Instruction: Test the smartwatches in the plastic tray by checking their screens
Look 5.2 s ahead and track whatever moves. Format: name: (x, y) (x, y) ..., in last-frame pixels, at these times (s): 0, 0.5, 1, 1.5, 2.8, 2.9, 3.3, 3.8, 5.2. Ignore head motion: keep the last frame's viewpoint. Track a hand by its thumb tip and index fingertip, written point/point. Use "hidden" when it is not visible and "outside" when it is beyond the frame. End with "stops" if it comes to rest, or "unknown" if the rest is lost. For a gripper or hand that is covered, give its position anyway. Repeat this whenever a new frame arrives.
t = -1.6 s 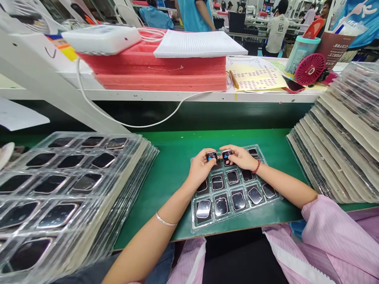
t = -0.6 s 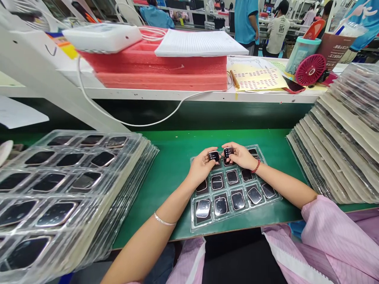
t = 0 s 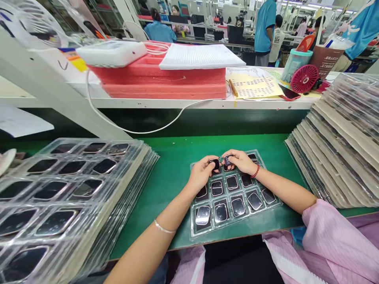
left hand: (217, 162)/(219, 158) (217, 162)/(219, 159) (218, 165)/(218, 156) (218, 167)/(218, 155) (218, 165)/(216, 154) (218, 165)/(217, 156) (215, 169)/(216, 156) (215, 170)/(218, 153) (220, 162)/(216, 152)

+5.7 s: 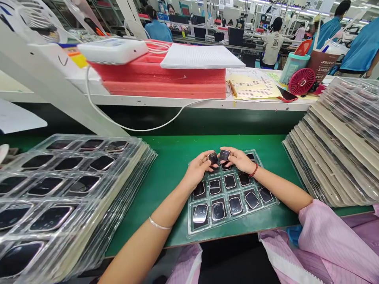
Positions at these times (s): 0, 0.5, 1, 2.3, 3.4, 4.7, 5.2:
square black-screen smartwatch: (213, 158) (208, 162) (199, 171) stops
square black-screen smartwatch: (224, 155) (225, 159) (214, 164) hidden hidden hidden hidden
square black-screen smartwatch: hidden hidden hidden (220, 161) (223, 167) stops
left hand: (215, 160)/(215, 153) (215, 165)/(216, 156) (201, 163)/(206, 163) (226, 160)/(227, 155) (226, 168)/(228, 162) (229, 170)/(228, 165) (227, 170)/(229, 165)
right hand: (224, 159)/(220, 150) (226, 164)/(220, 154) (212, 161)/(211, 161) (236, 154)/(236, 151) (238, 170)/(233, 162) (237, 170)/(233, 166) (237, 167)/(233, 165)

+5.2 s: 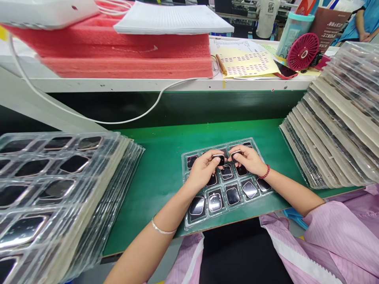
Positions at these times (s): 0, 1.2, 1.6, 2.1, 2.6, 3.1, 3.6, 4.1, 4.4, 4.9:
left hand: (222, 159)/(224, 154) (221, 158)/(219, 145) (222, 161)/(221, 148) (222, 159)/(223, 154) (222, 160)/(223, 155) (222, 161)/(223, 153) (221, 162)/(222, 150) stops

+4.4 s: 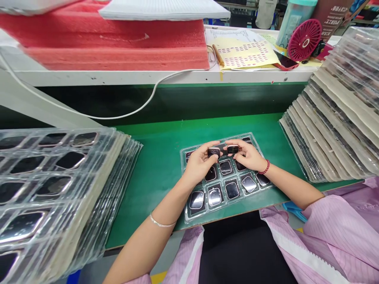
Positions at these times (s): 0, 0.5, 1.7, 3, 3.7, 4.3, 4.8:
right hand: (235, 155)/(224, 143) (233, 157)/(224, 143) (233, 153)/(226, 143) (232, 152)/(230, 152) (233, 157)/(228, 145) stops

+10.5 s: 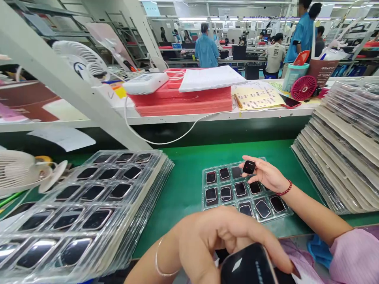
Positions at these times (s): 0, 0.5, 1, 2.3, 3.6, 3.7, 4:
square black-screen smartwatch: (249, 267) (233, 168) (227, 169) (215, 170) (234, 169) (234, 169) (237, 173)
square black-screen smartwatch: (249, 167) (282, 248) (250, 162) (277, 159) (248, 168) (248, 168) (247, 172)

